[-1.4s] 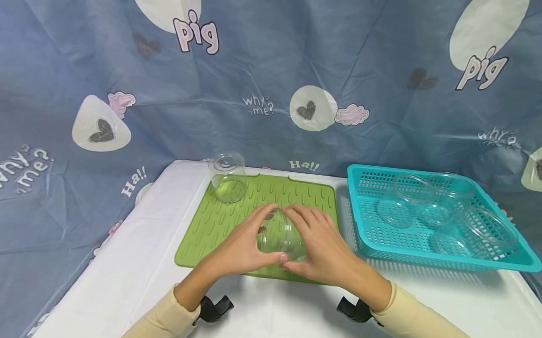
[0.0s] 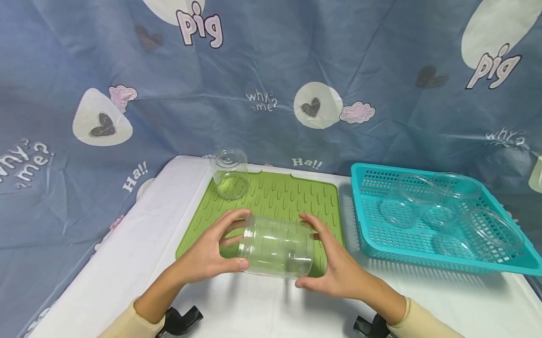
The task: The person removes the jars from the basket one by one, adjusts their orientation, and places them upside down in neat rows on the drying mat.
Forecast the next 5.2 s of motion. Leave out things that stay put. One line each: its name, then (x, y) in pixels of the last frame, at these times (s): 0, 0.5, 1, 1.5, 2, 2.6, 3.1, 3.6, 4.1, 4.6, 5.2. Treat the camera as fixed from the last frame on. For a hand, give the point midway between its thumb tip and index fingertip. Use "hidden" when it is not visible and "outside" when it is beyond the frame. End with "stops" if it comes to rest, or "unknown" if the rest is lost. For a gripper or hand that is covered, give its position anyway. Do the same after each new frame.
clear plastic jar: (276, 247) (278, 247) (279, 248) (322, 240) (345, 234) (337, 223) (324, 205) (308, 194) (293, 189) (282, 187) (273, 182)
left hand: (246, 235) (245, 234) (233, 241) (193, 243) (194, 246) (196, 250) stops
right hand: (293, 249) (294, 249) (298, 249) (339, 244) (362, 240) (352, 224) (336, 203) (311, 188) (293, 181) (280, 177) (271, 173)

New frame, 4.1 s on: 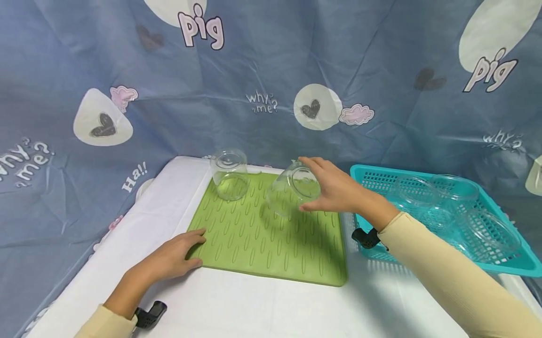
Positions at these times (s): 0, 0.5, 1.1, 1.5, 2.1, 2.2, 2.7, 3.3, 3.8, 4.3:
clear plastic jar: (292, 190) (281, 188) (273, 183) stops
right hand: (292, 182) (279, 178) (271, 174) (273, 172) (263, 168) (265, 168) (265, 166) (268, 167) (277, 167) (360, 203)

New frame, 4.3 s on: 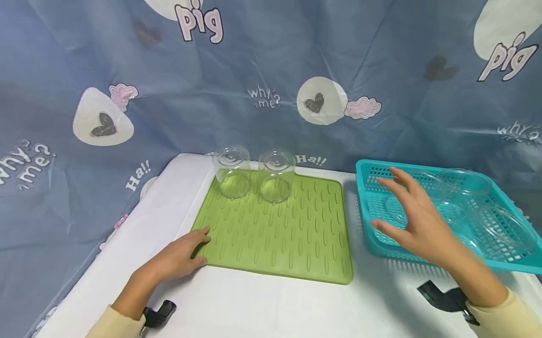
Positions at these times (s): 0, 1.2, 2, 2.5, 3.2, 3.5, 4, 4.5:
clear plastic jar: (412, 196) (413, 197) (392, 195) (392, 193) (421, 178) (418, 174) (411, 175) (410, 175)
right hand: (367, 202) (414, 182) (390, 183) (396, 182) (425, 164) (420, 162) (411, 162) (409, 162)

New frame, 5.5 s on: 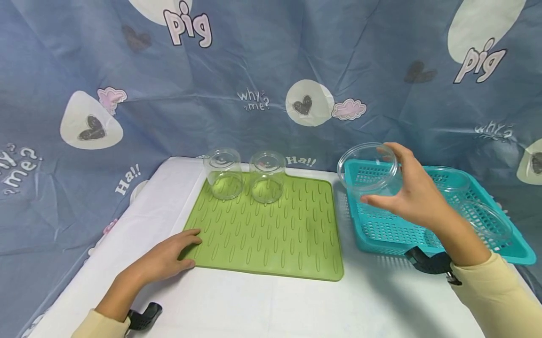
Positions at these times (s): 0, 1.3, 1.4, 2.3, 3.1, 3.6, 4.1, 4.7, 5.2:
clear plastic jar: (369, 178) (270, 218) (270, 218) (259, 226) (261, 227) (267, 241) (266, 244) (284, 236) (316, 213)
left hand: (195, 253) (202, 247) (207, 242) (250, 218) (248, 220) (235, 228) (232, 230) (225, 242) (199, 247)
right hand: (367, 172) (256, 219) (257, 218) (251, 227) (258, 229) (281, 242) (282, 245) (301, 238) (330, 215)

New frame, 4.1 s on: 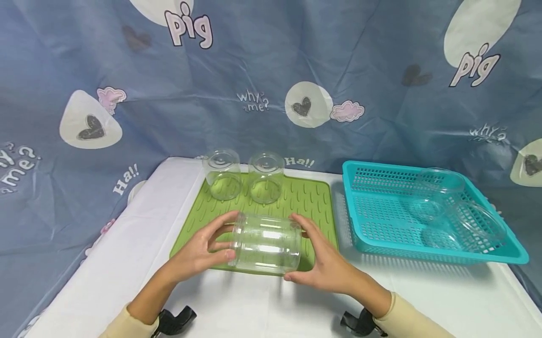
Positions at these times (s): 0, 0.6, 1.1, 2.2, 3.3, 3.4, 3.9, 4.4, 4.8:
clear plastic jar: (266, 244) (283, 236) (315, 213) (335, 184) (315, 177) (313, 177) (309, 182) stops
left hand: (232, 231) (224, 242) (198, 247) stops
right hand: (282, 245) (300, 238) (329, 216) (342, 184) (311, 168) (308, 168) (303, 172) stops

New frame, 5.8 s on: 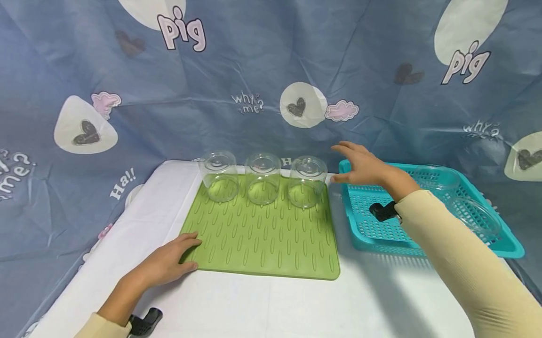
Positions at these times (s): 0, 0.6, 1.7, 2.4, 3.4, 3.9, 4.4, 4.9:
clear plastic jar: (467, 224) (467, 224) (467, 224) (449, 222) (460, 223) (485, 209) (476, 201) (464, 190)
right hand: (325, 163) (409, 175) (452, 214) (463, 218) (468, 216) (496, 200) unknown

